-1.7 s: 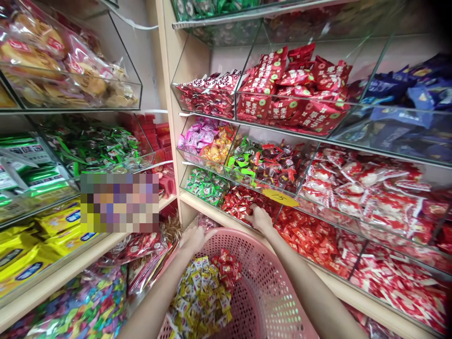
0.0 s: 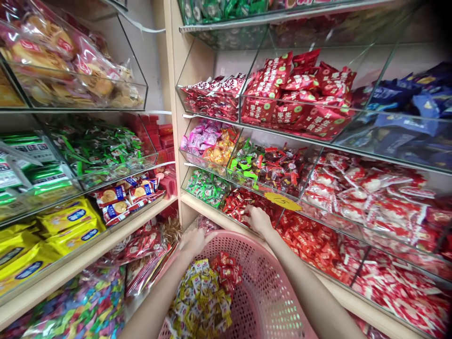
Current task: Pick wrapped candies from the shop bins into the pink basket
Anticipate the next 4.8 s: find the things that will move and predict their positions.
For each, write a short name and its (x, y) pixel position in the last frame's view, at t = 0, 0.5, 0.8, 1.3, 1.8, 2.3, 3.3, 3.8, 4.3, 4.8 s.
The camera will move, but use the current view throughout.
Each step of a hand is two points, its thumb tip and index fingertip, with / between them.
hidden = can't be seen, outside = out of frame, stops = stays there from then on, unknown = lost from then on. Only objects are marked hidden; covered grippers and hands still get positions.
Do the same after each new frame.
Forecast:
handful of red wrapped candies: hidden hidden (245, 213) (224, 254) hidden hidden hidden hidden hidden hidden
handful of red wrapped candies: hidden hidden hidden hidden hidden hidden (232, 248) (231, 260) (229, 259) hidden
right hand: (245, 215)/(246, 213) (246, 220)/(245, 217) (243, 214)/(245, 211) (225, 258)/(224, 253) (224, 243)/(224, 239) (258, 223)/(247, 222) (232, 250)/(234, 248) (234, 265)/(231, 257) (231, 265)/(230, 256) (251, 219)/(249, 215)

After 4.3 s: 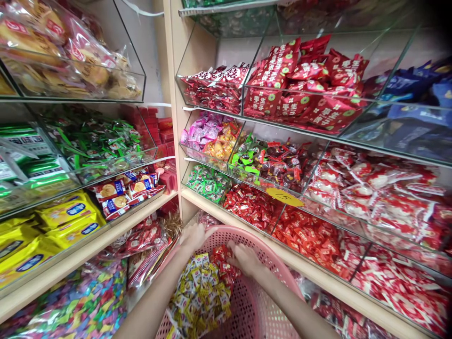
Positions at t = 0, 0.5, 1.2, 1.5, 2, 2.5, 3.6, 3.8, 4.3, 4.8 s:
handful of red wrapped candies: hidden hidden hidden hidden (254, 211) (238, 262) hidden hidden hidden hidden
handful of red wrapped candies: hidden hidden hidden hidden hidden hidden hidden hidden (247, 210) (246, 268)
right hand: (231, 259)/(230, 250) (252, 215)/(250, 210) (259, 217)/(253, 214) (259, 217)/(253, 214) (260, 214)/(255, 206) (249, 275)/(239, 264) (247, 212)/(244, 205) (247, 212)/(244, 206) (247, 215)/(247, 209) (252, 270)/(249, 262)

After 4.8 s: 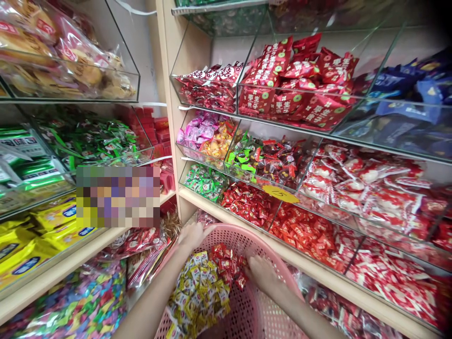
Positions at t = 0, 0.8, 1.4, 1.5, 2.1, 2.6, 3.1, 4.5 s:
right hand: (250, 266)/(247, 259) (249, 226)/(248, 225) (262, 212)/(261, 212) (262, 211)/(261, 212) (261, 212)/(260, 212) (261, 213)/(258, 214) (257, 216)/(253, 216) (245, 229)/(240, 225)

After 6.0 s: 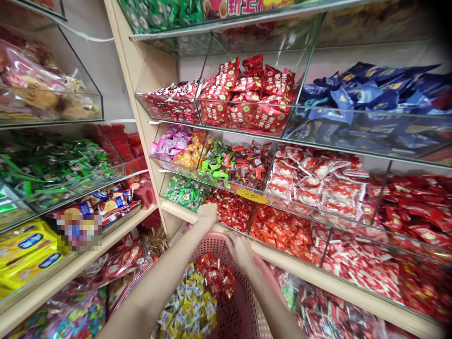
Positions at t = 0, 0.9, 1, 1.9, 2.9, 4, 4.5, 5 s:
handful of red wrapped candies: hidden hidden hidden (234, 218) (221, 262) hidden hidden hidden
left hand: (218, 217)/(213, 212) (225, 270)/(221, 265) (226, 263)/(221, 258) (212, 234)/(207, 235) stops
right hand: (226, 235)/(223, 233) (227, 236)/(223, 233) (228, 236)/(224, 233) (239, 221)/(235, 222) (225, 272)/(221, 266) (229, 224)/(231, 221) stops

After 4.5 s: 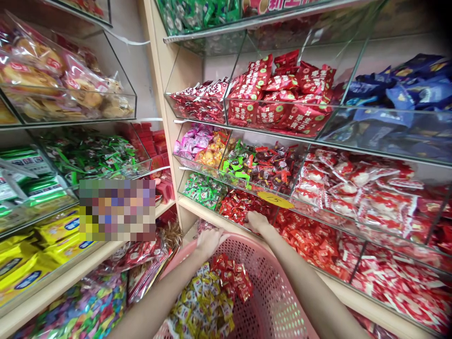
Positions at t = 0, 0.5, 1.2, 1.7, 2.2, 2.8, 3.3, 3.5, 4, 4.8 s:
handful of red wrapped candies: hidden (247, 221) (234, 249) hidden hidden hidden hidden hidden hidden hidden
handful of red wrapped candies: hidden hidden hidden hidden hidden (243, 215) (237, 265) (235, 265) hidden hidden
right hand: (246, 226)/(247, 223) (248, 226)/(250, 224) (237, 252)/(239, 251) (232, 247)/(234, 243) (242, 220)/(239, 214) (243, 219)/(242, 214) (240, 271)/(237, 265) (238, 270)/(235, 262) (246, 218)/(246, 216) (247, 224)/(248, 221)

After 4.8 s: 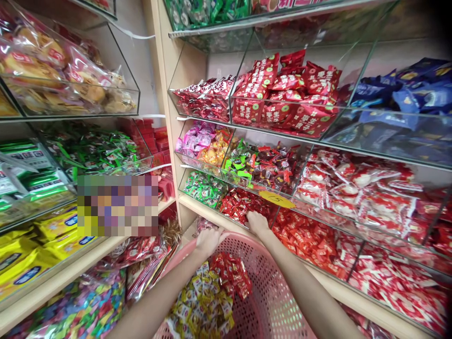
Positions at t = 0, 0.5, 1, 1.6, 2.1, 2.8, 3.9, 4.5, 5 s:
handful of red wrapped candies: (248, 219) (237, 236) (230, 255) hidden hidden hidden hidden hidden hidden
handful of red wrapped candies: hidden hidden hidden hidden (253, 218) (236, 237) hidden hidden hidden
handful of red wrapped candies: hidden hidden hidden hidden hidden hidden hidden (252, 217) (237, 248)
right hand: (247, 222)/(248, 220) (239, 239)/(242, 239) (232, 258)/(235, 257) (255, 214)/(256, 216) (257, 218)/(254, 220) (241, 237)/(243, 244) (247, 216)/(248, 217) (256, 218)/(254, 218) (243, 249)/(238, 244)

